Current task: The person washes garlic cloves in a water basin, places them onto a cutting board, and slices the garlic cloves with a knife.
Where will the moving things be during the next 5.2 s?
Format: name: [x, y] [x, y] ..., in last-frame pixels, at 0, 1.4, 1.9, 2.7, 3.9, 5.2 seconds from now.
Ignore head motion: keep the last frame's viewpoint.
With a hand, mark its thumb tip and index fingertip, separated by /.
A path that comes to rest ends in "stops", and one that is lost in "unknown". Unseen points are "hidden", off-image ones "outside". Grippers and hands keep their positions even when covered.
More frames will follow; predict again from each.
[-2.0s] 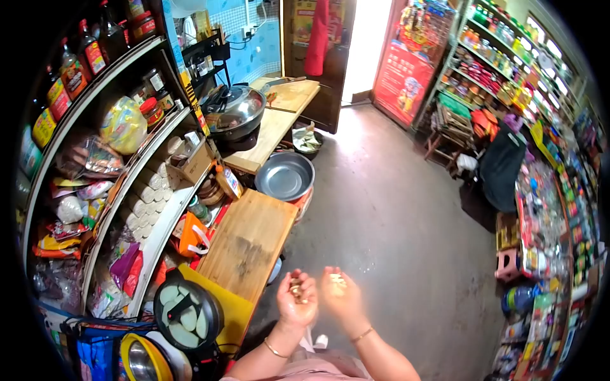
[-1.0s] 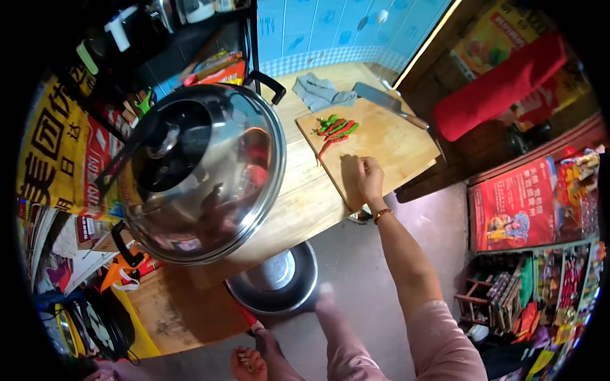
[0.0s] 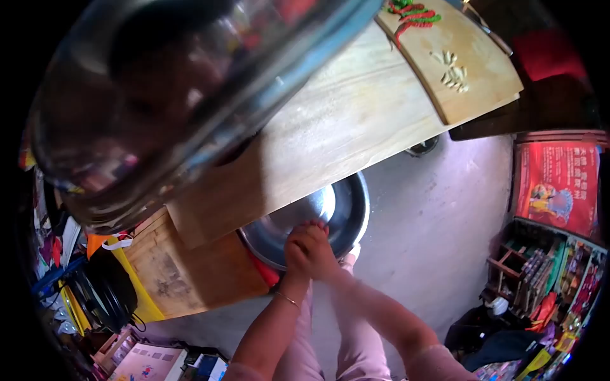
handful of peeled garlic cloves: hidden hidden [302, 211] hidden [276, 227] [268, 221]
left hand: [298, 229]/[307, 223] [302, 208]/[310, 198] [292, 200]/[301, 190] [290, 215]/[296, 203] [269, 213]/[272, 209] [260, 208]/[265, 207]
right hand: [299, 243]/[295, 238] [297, 207]/[299, 193] [336, 196]/[329, 194] [296, 212]/[298, 197] [302, 227]/[300, 219] [297, 223]/[296, 217]

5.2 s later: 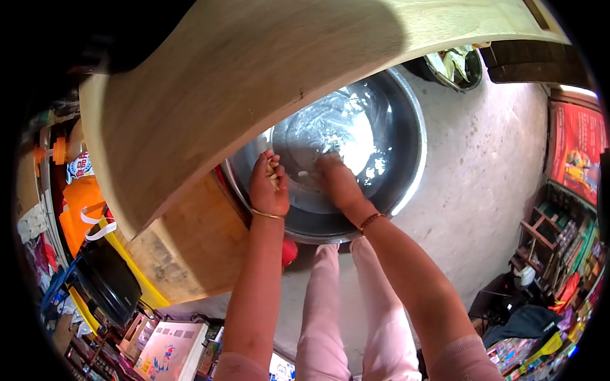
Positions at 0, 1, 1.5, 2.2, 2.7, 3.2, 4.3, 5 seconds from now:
handful of peeled garlic cloves: [274, 172] [283, 172] [281, 157] hidden hidden [321, 159] [313, 176] [297, 169]
left hand: [261, 155]/[269, 152] [269, 153]/[284, 154] [259, 146]/[282, 125] [315, 146]/[330, 135] [327, 157]/[338, 143] [304, 145]/[316, 135] [298, 154]/[317, 149] [316, 159]/[331, 153]
right hand: [317, 173]/[316, 164] [314, 150]/[310, 147] [311, 183]/[310, 181] [324, 141]/[325, 127] [327, 147]/[326, 134] [359, 135]/[351, 135] [326, 172]/[325, 168] [299, 189]/[304, 160]

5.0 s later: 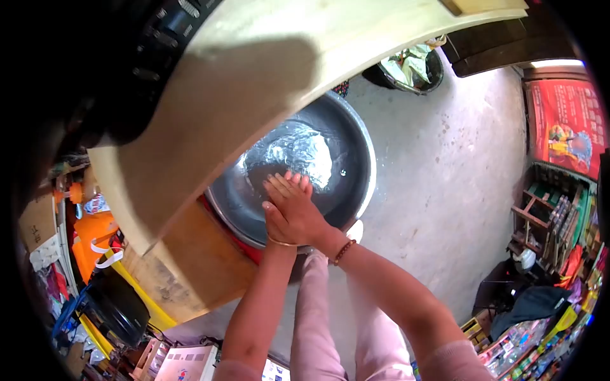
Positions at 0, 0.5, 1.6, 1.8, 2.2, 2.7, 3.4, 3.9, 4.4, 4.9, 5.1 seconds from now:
handful of peeled garlic cloves: [259, 194] [236, 191] hidden hidden hidden hidden hidden hidden hidden hidden hidden
left hand: [279, 183]/[290, 176] [252, 172]/[261, 181] unknown
right hand: [264, 210]/[268, 186] [305, 152]/[275, 159] outside outside outside outside outside outside outside [492, 51]/[485, 36] [405, 150]/[398, 132]

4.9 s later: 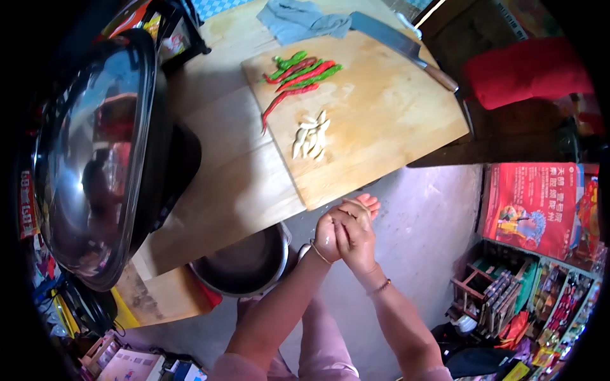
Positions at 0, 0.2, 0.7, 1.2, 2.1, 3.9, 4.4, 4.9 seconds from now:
left hand: [340, 203]/[362, 193] [275, 254]/[290, 244] [230, 247]/[237, 243] [229, 243]/[239, 237] [228, 238]/[239, 231] [237, 248]/[248, 243] [225, 242]/[234, 234] [229, 238]/[237, 234]
right hand: [338, 221]/[334, 213] [277, 266]/[276, 256] [243, 253]/[240, 252] [232, 247]/[237, 237] [252, 244]/[248, 244] [237, 245]/[239, 235] [226, 254]/[229, 240] [234, 250]/[235, 251]

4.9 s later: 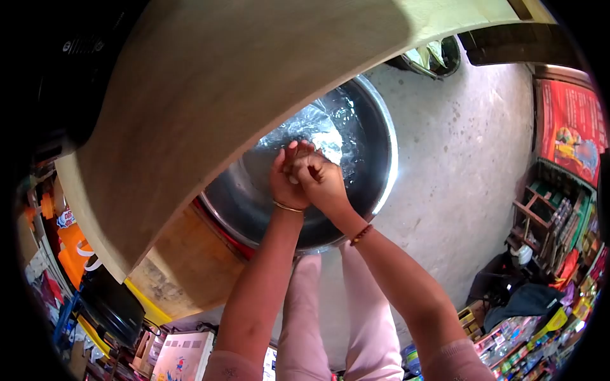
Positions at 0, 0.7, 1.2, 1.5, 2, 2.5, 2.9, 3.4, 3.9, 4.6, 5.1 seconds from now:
handful of peeled garlic cloves: [293, 172] [287, 175] [291, 171] [287, 190] hidden hidden hidden hidden hidden hidden hidden
left hand: [279, 151]/[294, 138] [271, 157]/[286, 139] [274, 153]/[287, 156] [286, 161]/[297, 179] [251, 171]/[256, 170] [244, 214]/[243, 212] [264, 237]/[261, 224] unknown
right hand: [294, 169]/[293, 172] [301, 154]/[304, 138] [322, 175]/[314, 174] [349, 188]/[313, 177] [350, 193]/[338, 166] [522, 229]/[512, 219] unknown

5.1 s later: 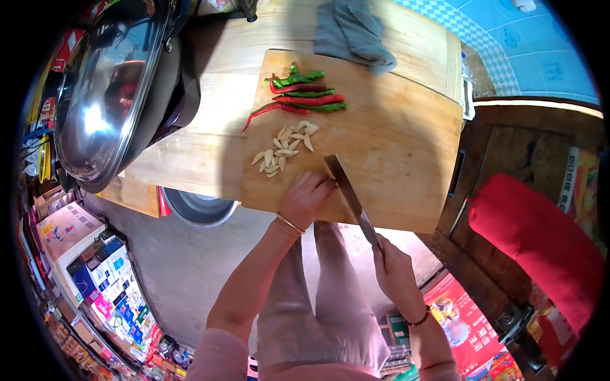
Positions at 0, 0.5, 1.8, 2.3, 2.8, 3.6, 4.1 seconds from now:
cleaver with wooden handle: [347, 191] [372, 194] [379, 224] [373, 214] [351, 200] [360, 204] [358, 205]
left hand: [333, 191]/[333, 181] [315, 154]/[313, 141] [529, 21]/[523, 4] [415, 36]/[415, 18] [338, 164]/[339, 161] [335, 176]/[336, 170] [323, 186]/[322, 178]
right hand: [374, 248]/[375, 235] [382, 245]/[380, 240] [361, 276]/[356, 275] [361, 263]/[357, 264] [341, 253]/[345, 245] [347, 250]/[348, 250] [348, 250]/[346, 254]

